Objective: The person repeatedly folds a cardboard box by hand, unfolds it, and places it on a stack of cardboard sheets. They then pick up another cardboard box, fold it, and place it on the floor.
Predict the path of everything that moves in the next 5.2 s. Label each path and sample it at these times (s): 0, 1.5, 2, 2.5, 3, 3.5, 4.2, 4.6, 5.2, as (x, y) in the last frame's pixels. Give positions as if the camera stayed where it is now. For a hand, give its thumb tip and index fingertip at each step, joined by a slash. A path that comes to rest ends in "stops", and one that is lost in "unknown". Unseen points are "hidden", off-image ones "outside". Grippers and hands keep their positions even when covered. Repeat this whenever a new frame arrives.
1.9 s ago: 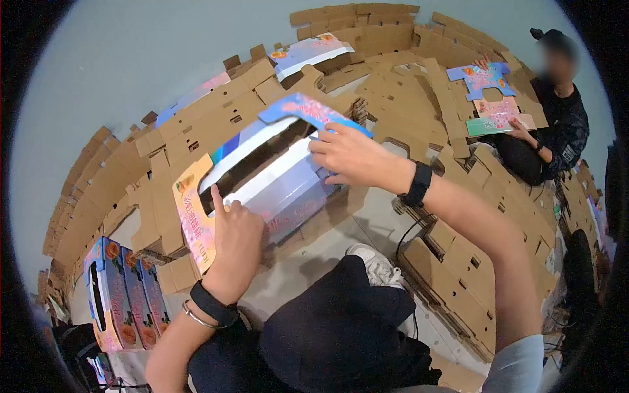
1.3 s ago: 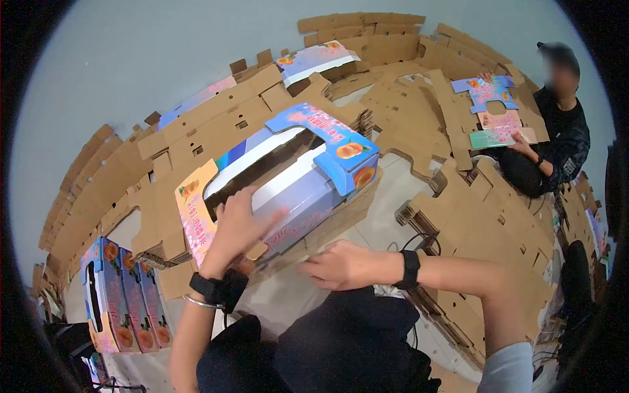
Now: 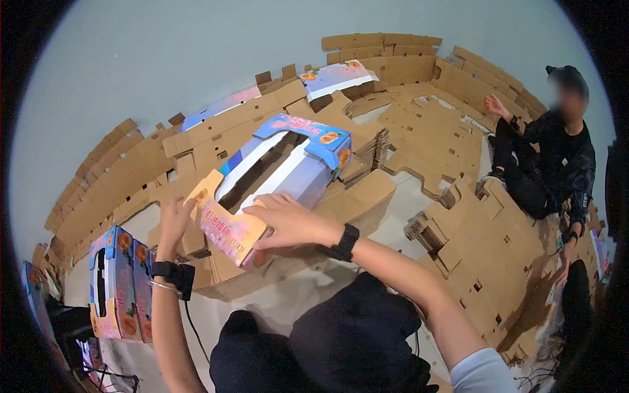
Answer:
printed cardboard fruit box: (270, 185) (277, 191) (281, 196) (282, 205) (271, 208) (269, 211) (268, 223) (192, 104) (259, 183)
left hand: (188, 203)/(181, 196) (208, 217)/(221, 192) (234, 264)/(227, 226) (257, 273)/(249, 258) (145, 293)/(143, 293) (184, 307)/(179, 275) (221, 322)/(204, 317) (36, 177)/(29, 171) (225, 287)/(204, 256)
right hand: (260, 248)/(248, 210) (288, 253)/(271, 216) (348, 214)/(319, 203) (380, 166)/(359, 148) (355, 211)/(348, 179) (390, 180)/(379, 160) (392, 235)/(384, 227) outside (369, 223)/(351, 195)

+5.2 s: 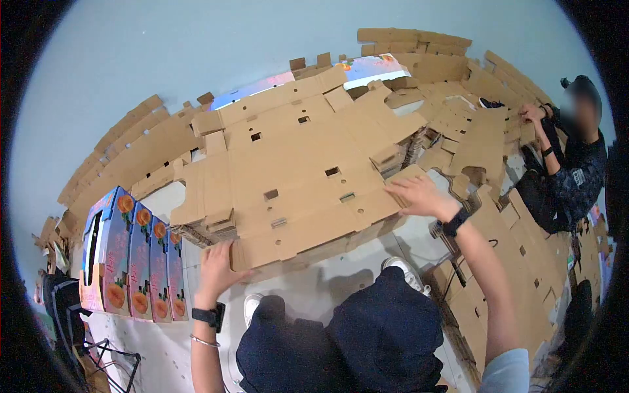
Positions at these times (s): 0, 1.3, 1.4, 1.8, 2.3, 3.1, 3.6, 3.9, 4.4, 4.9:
printed cardboard fruit box: (295, 167) (317, 126) stops
printed cardboard fruit box: (106, 251) (105, 255) (105, 253) (112, 260) (121, 265) (374, 187) (378, 208) (384, 205) (359, 205) (367, 186)
left hand: (250, 271)/(231, 238) (100, 280)/(85, 265) (108, 294)/(96, 284) (113, 281)/(104, 291) (115, 272)/(100, 265) (289, 270)/(297, 232) (273, 271)/(279, 249) (283, 271)/(286, 247) (320, 263)/(330, 235) (332, 258)/(331, 204)
right hand: (401, 217)/(387, 188) (239, 356)/(253, 352) (239, 352)/(252, 347) (248, 340)/(255, 343) (283, 362)/(287, 355) (316, 374)/(294, 360) outside/(310, 389) (324, 285)/(327, 273) (342, 327)/(344, 316) (334, 321)/(327, 307)

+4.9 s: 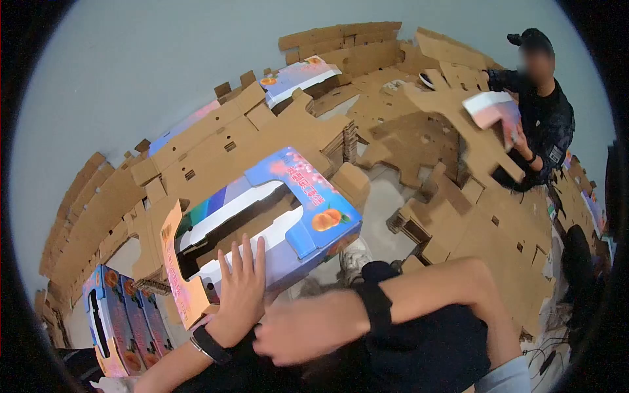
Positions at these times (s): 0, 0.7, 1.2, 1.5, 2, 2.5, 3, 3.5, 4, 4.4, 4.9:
printed cardboard fruit box: (260, 231) (254, 231) (255, 232) (247, 229) (242, 208) (237, 227) (183, 163) (215, 174) (240, 188) stops
left hand: (276, 290)/(257, 240) (269, 289)/(257, 240) (274, 290)/(253, 239) (272, 294)/(254, 239) (221, 271)/(222, 235) (252, 309)/(259, 293) (78, 241)/(77, 211) (202, 311)/(197, 282) (209, 315)/(186, 283) (208, 318)/(188, 288) (210, 321)/(192, 282)
right hand: (284, 355)/(276, 343) (309, 259)/(304, 251) (311, 262)/(302, 251) (323, 235)/(314, 215) (394, 185)/(385, 182) (350, 280)/(333, 270) (287, 86)/(261, 74) (342, 183)/(319, 177) (353, 214)/(327, 179) (355, 212)/(332, 183) (352, 214)/(328, 188)

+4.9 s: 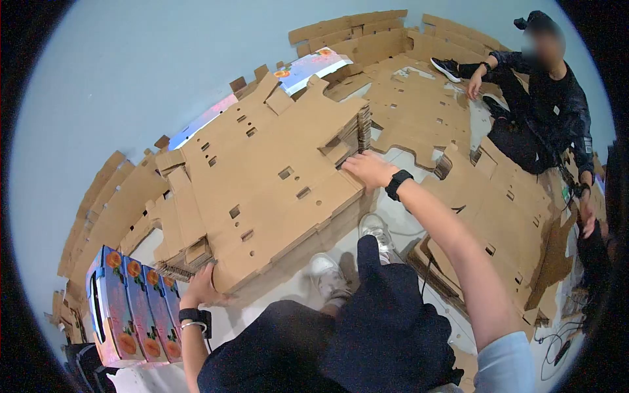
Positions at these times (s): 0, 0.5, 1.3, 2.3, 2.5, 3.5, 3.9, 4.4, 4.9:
printed cardboard fruit box: (261, 172) (260, 195) (240, 235) (206, 163) stops
printed cardboard fruit box: (112, 305) (112, 305) (112, 305) (112, 305) (112, 305) (144, 198) (278, 190) (270, 196) (277, 207)
left hand: (232, 303)/(214, 265) (229, 297)/(209, 263) (218, 302)/(199, 274) (222, 301)/(204, 270) (176, 307)/(157, 277) (147, 257)/(118, 239) (280, 257)/(258, 227) (271, 261)/(266, 240) (263, 267)/(258, 255)
right hand: (369, 193)/(345, 169) (353, 220)/(345, 198) (409, 311)/(402, 293) (247, 264)/(257, 260) (211, 312)/(227, 320) (214, 365)/(222, 359) outside (298, 210)/(292, 200) (316, 226)/(313, 218)

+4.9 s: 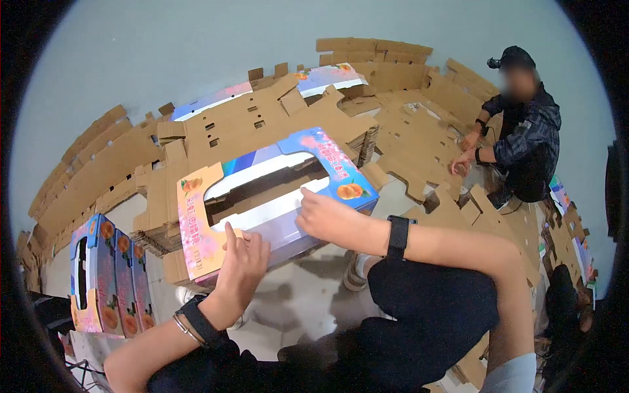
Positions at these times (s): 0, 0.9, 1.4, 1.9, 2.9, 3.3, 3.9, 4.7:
printed cardboard fruit box: (275, 201) (291, 196) (283, 190) (277, 193) (282, 207) (281, 207) (262, 196) (222, 140)
left hand: (253, 257)/(251, 244) (244, 267)/(237, 218) (254, 258)/(244, 217) (271, 261)/(253, 224) (290, 282)/(288, 236) (282, 289)/(277, 232) (284, 294)/(266, 238) (229, 201)/(200, 180)
right hand: (314, 227)/(312, 219) (333, 238)/(331, 230) (313, 219)/(284, 199) (279, 256)/(264, 231) (297, 261)/(308, 259) (321, 252)/(305, 227) (324, 219)/(280, 197) (290, 268)/(267, 253)

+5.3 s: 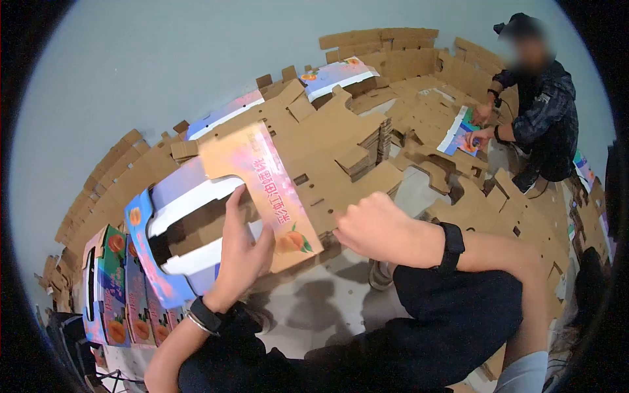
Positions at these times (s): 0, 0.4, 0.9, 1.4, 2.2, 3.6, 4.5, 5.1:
printed cardboard fruit box: (221, 216) (231, 229) (273, 230) (289, 214) (291, 220) (287, 242) (229, 231) (110, 15)
left hand: (267, 227)/(246, 191) (252, 270)/(230, 222) (298, 281)/(288, 230) (277, 286)/(271, 258) (282, 279)/(273, 271) (221, 318)/(229, 295) (136, 316)/(110, 304) unknown
right hand: (350, 236)/(358, 231) (334, 275)/(330, 262) (315, 265)/(295, 249) (349, 234)/(345, 225) (321, 254)/(299, 221) (401, 265)/(385, 245) (439, 176)/(440, 161) unknown

